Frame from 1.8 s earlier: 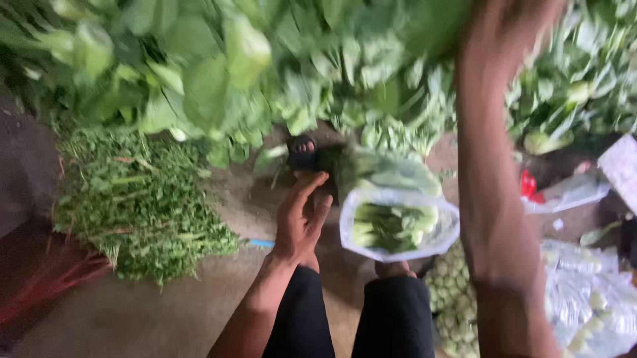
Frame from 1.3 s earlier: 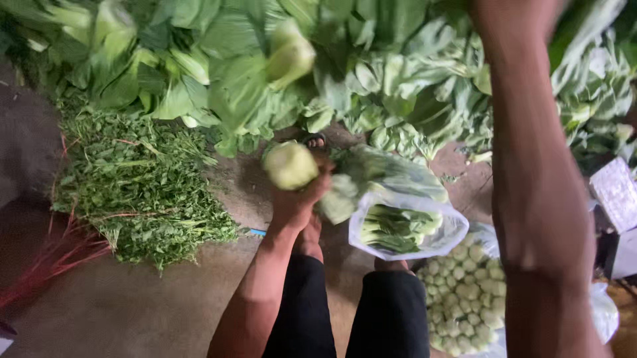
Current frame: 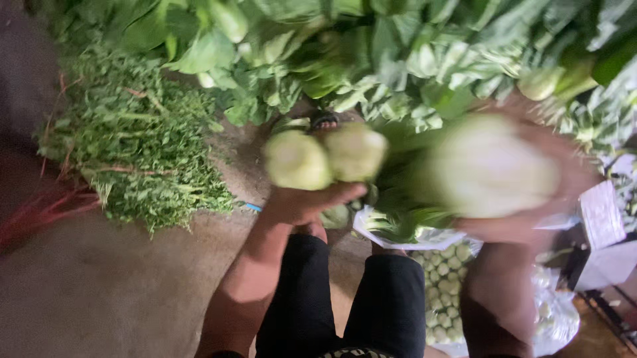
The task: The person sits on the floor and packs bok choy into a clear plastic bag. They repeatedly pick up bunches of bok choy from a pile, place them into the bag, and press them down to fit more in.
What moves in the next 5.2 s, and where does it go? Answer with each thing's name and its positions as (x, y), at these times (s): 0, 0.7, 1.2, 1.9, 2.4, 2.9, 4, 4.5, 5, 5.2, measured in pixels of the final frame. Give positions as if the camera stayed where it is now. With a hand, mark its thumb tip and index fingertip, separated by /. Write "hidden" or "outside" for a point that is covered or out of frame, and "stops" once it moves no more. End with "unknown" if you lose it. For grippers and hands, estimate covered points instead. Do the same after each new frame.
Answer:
clear plastic bag of bok choy: (406, 221) (406, 221) (406, 221) (406, 221) (400, 218) (408, 227) hidden (413, 233) stops
bunch of bok choy: (326, 162) (344, 225) (352, 189) (353, 280) (384, 237) (395, 236) (394, 232) (405, 237) (402, 238) (386, 228)
left hand: (350, 192)/(341, 147) (325, 241)/(335, 210) (330, 213)/(344, 182) (363, 306)/(354, 277) (366, 259)/(369, 232) (381, 250)/(394, 219) (410, 205)/(396, 197) (397, 221)/(404, 207) (403, 230)/(407, 213) (385, 246)/(403, 227)
right hand: (470, 204)/(566, 100) (556, 117)/(577, 106) (549, 232)/(553, 207) (369, 284)/(358, 264) (427, 247)/(427, 243) (441, 237)/(437, 233) unknown

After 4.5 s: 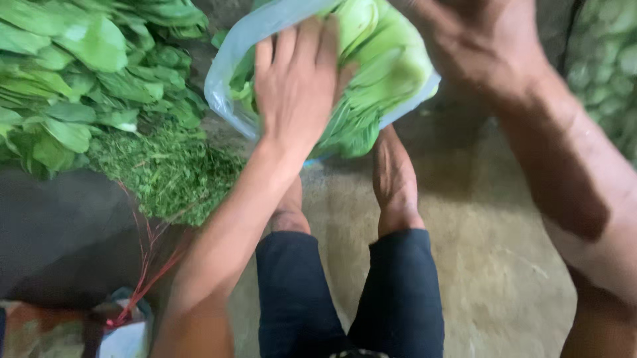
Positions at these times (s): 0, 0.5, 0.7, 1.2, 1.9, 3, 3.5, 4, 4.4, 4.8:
clear plastic bag of bok choy: (320, 72) (331, 71) (335, 71) (327, 65) (333, 56) (296, 42) stops
bunch of bok choy: (353, 80) (354, 84) (330, 87) (326, 74) (289, 67) stops
left hand: (342, 57)/(318, 24) (371, 58)/(345, 24) (396, 101)/(385, 47) (404, 80)/(380, 21) (258, 129)/(258, 136) outside outside outside outside outside

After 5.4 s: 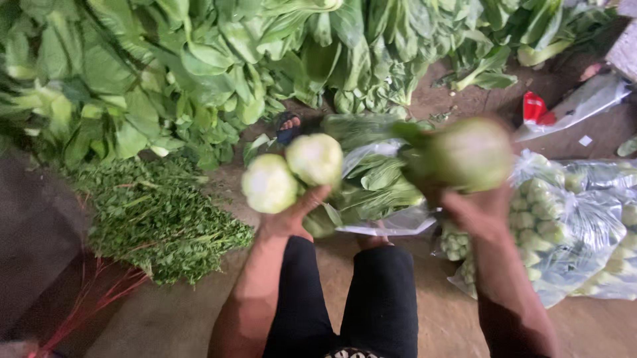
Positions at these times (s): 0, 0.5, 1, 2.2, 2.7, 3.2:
clear plastic bag of bok choy: (383, 182) (383, 182) (383, 182) (383, 182) (368, 177) (356, 189)
bunch of bok choy: (297, 179) (311, 168) (293, 159) (450, 166) (365, 189) (361, 185)
left hand: (334, 191)/(318, 150) (325, 204)/(306, 142) (298, 180)/(286, 141) (337, 204)/(313, 198) (322, 179)/(325, 175) (314, 178)/(311, 168)
right hand: (427, 192)/(455, 132) (342, 185)/(354, 120) unknown

